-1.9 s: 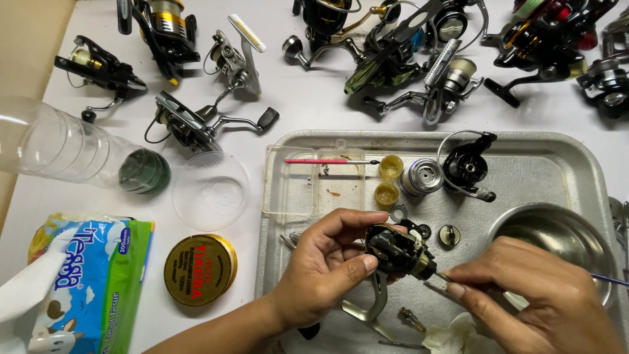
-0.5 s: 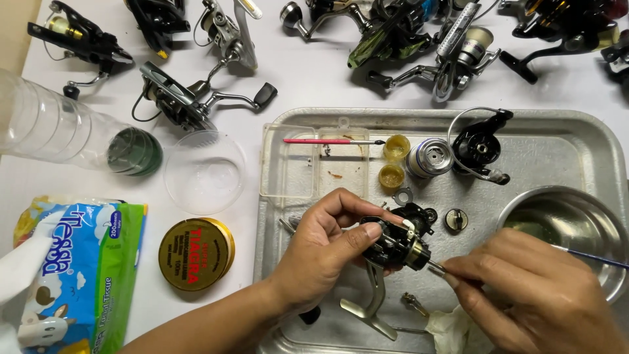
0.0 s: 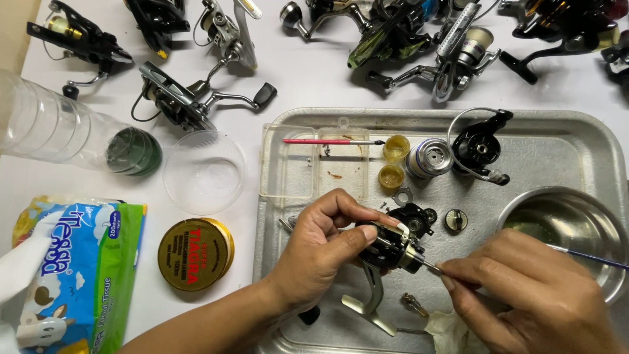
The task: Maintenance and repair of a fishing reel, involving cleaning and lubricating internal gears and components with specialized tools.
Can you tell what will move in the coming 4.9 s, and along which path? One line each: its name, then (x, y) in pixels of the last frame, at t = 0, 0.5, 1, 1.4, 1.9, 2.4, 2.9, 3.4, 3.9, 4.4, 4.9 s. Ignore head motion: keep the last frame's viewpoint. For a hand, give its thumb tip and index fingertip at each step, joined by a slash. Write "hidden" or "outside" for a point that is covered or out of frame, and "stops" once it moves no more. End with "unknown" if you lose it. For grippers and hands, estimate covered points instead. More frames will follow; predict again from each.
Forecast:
black fishing reel body with silver foot and shaft: (388, 248) (401, 223) (405, 225) (404, 228) (409, 243) (405, 238) (383, 234) (347, 208) (333, 198) (358, 217) (363, 231)
brass pinion gear: (414, 305) (414, 305) (414, 305) (414, 305) (414, 305) (414, 305) (414, 305) (414, 305) (414, 305) (406, 304) (493, 269)
left hand: (375, 228)/(372, 223) (373, 225)/(389, 197) (376, 231)/(392, 193) (376, 237)/(388, 196) (382, 253)/(389, 219) (377, 241)/(386, 215) (366, 224)/(363, 213) (324, 202)/(319, 186) (315, 196)/(308, 179) (337, 208)/(332, 195) (345, 219)/(342, 206)
right hand: (445, 275)/(444, 268) (467, 258)/(469, 245) (468, 259)/(468, 247) (478, 258)/(476, 242) (476, 254)/(473, 245) (468, 250)/(469, 244) (471, 254)/(476, 237) (496, 244)/(496, 230) (425, 308)/(450, 303) (411, 308)/(432, 305) (491, 272)/(499, 264)

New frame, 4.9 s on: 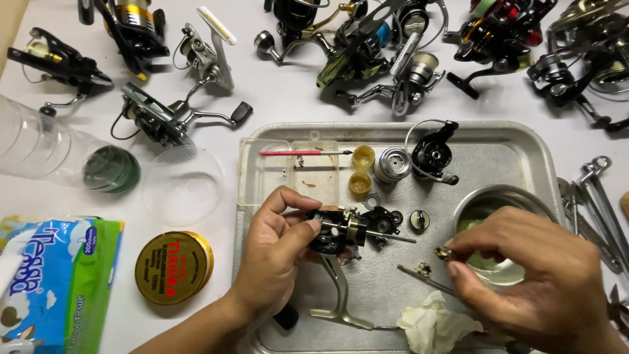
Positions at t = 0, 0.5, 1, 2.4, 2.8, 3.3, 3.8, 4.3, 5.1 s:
black fishing reel body with silver foot and shaft: (335, 231) (338, 236) (343, 240) (359, 255) (359, 252) (363, 266) (310, 202) (300, 196) (332, 238)
brass pinion gear: (445, 254) (438, 250) (431, 254) (410, 261) (400, 256) (409, 271) (342, 197) (331, 192) (363, 244)
left hand: (318, 221)/(315, 210) (321, 225)/(319, 214) (327, 230)/(323, 221) (347, 244)/(340, 233) (344, 241)/(341, 230) (351, 252)/(349, 241) (291, 201)/(287, 187) (282, 196)/(278, 180) (318, 226)/(317, 212)
right hand: (444, 257)/(451, 250) (437, 251)/(443, 248) (432, 253)/(438, 251) (398, 259)/(411, 255) (408, 258)/(417, 255) (407, 277)/(417, 268) (463, 232)/(474, 222) (469, 204)/(481, 204) (434, 274)/(435, 257)

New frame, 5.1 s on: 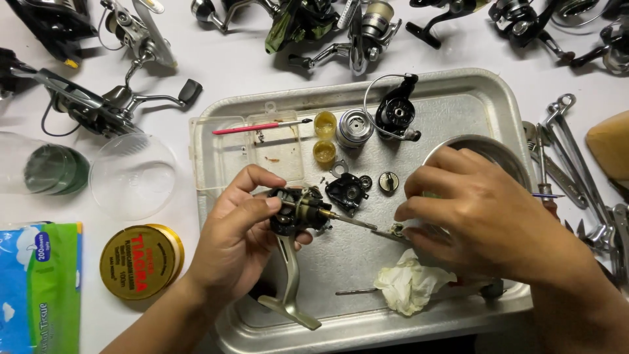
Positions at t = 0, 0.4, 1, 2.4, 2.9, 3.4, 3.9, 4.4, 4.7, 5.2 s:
black fishing reel body with silver foot and shaft: (296, 211) (305, 217) (301, 208) (296, 209) (303, 216) (309, 217) (315, 218) (323, 222) (328, 227) (333, 235)
brass pinion gear: (326, 213) (338, 219) (331, 208) (328, 204) (335, 214) (339, 217) (346, 212) (354, 218) (361, 225) hidden
small silver roller clutch bearing: (396, 230) (399, 231) (401, 232) (414, 204) (425, 187) (414, 199) (414, 203) (389, 216) (372, 227) (364, 234)
left hand: (279, 202)/(278, 188) (289, 208)/(288, 194) (280, 201)/(279, 183) (277, 203)/(276, 187) (284, 209)/(283, 194) (289, 210)/(288, 196) (296, 214)/(296, 200) (302, 219)/(302, 205) (308, 223)/(307, 213) (311, 229)/(310, 216)
right hand: (404, 234)/(403, 217) (405, 239)/(407, 223) (415, 235)/(412, 222) (420, 214)/(416, 197) (442, 193)/(422, 182) (428, 209)/(412, 193) (416, 217)/(418, 196) (390, 230)/(395, 208) (374, 240)/(380, 218) (366, 247)/(372, 223)

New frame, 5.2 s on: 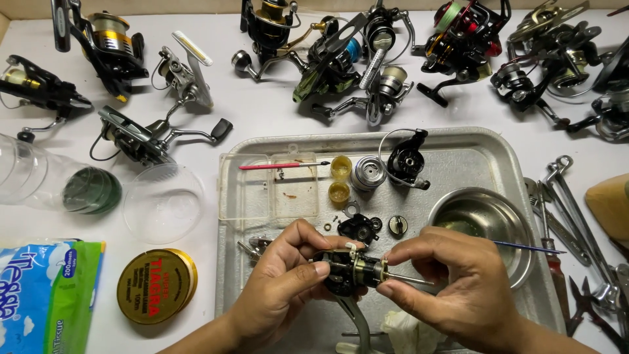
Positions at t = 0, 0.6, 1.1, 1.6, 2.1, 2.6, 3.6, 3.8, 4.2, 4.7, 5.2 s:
small silver roller clutch bearing: (379, 272) (377, 274) (375, 271) (366, 274) (361, 274) (363, 281) stops
left hand: (328, 264)/(326, 251) (328, 263)/(326, 252) (329, 261)/(326, 250) (335, 259)/(336, 243) (339, 270)/(346, 239) (347, 281)/(351, 243) (352, 293)/(359, 253) (351, 292)/(358, 253) (356, 292)/(357, 253) (357, 291)/(351, 250) (351, 286)/(352, 255)
right hand: (379, 285)/(386, 263) (379, 281)/(385, 264) (376, 279)/(384, 261) (363, 284)/(375, 266) (358, 284)/(368, 268) (365, 287)/(370, 271) (367, 290)/(372, 277) (369, 289)/(372, 277) (364, 288)/(370, 275) (358, 292)/(371, 271) (359, 298)/(374, 279)

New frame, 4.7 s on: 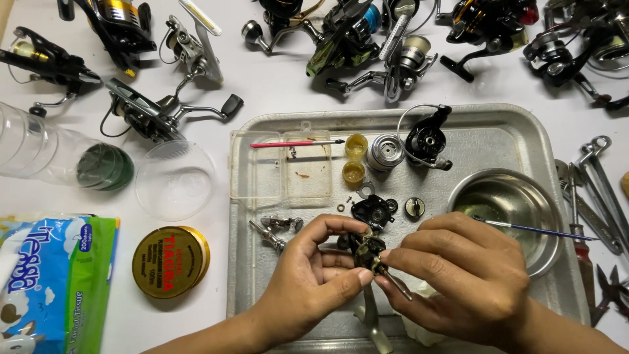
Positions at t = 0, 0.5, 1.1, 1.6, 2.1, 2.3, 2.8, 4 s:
left hand: (371, 275)/(365, 233) (366, 271)/(366, 239) (359, 270)/(359, 235) (362, 277)/(362, 236) (369, 282)/(365, 238) (371, 283)/(367, 238) (370, 280)/(365, 238) (366, 277)/(362, 239)
right hand: (374, 277)/(388, 255) (374, 283)/(391, 264) (377, 277)/(392, 270) (378, 277)/(388, 252) (379, 274)/(383, 260) (377, 275)/(382, 264) (378, 272)/(388, 259) (373, 270)/(384, 257)

